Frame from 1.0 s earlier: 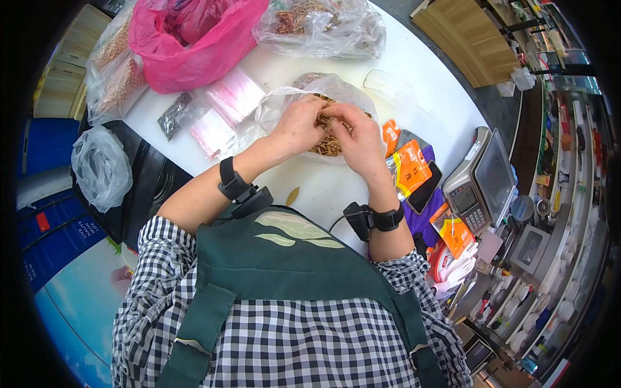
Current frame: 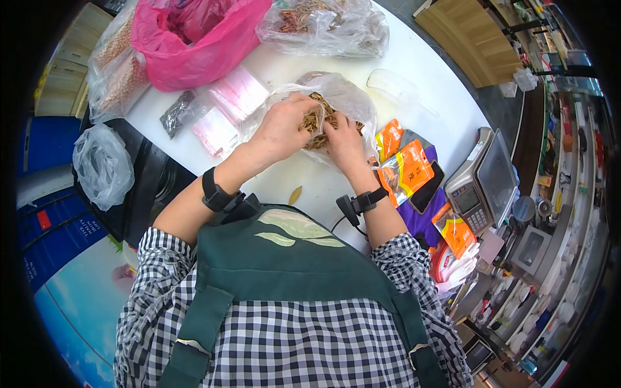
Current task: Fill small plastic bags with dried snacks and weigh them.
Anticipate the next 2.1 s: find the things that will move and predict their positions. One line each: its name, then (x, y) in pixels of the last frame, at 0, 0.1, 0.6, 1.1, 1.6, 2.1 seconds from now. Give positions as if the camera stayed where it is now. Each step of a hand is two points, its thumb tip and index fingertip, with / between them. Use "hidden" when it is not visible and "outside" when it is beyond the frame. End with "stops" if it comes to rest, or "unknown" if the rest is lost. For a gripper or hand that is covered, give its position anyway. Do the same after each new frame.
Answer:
small clear plastic bag of dried snacks: (314, 119) (316, 119) (317, 117) (328, 120) (325, 119) (318, 120)
left hand: (302, 129)/(317, 106) (306, 128)/(321, 106) (309, 124)/(322, 103) (322, 125)/(338, 106) (320, 125)/(334, 106) (312, 125)/(328, 107)
right hand: (332, 138)/(322, 123) (334, 136)/(326, 123) (337, 135)/(330, 122) (338, 134)/(335, 113) (332, 122)/(337, 111) (333, 115)/(323, 110)

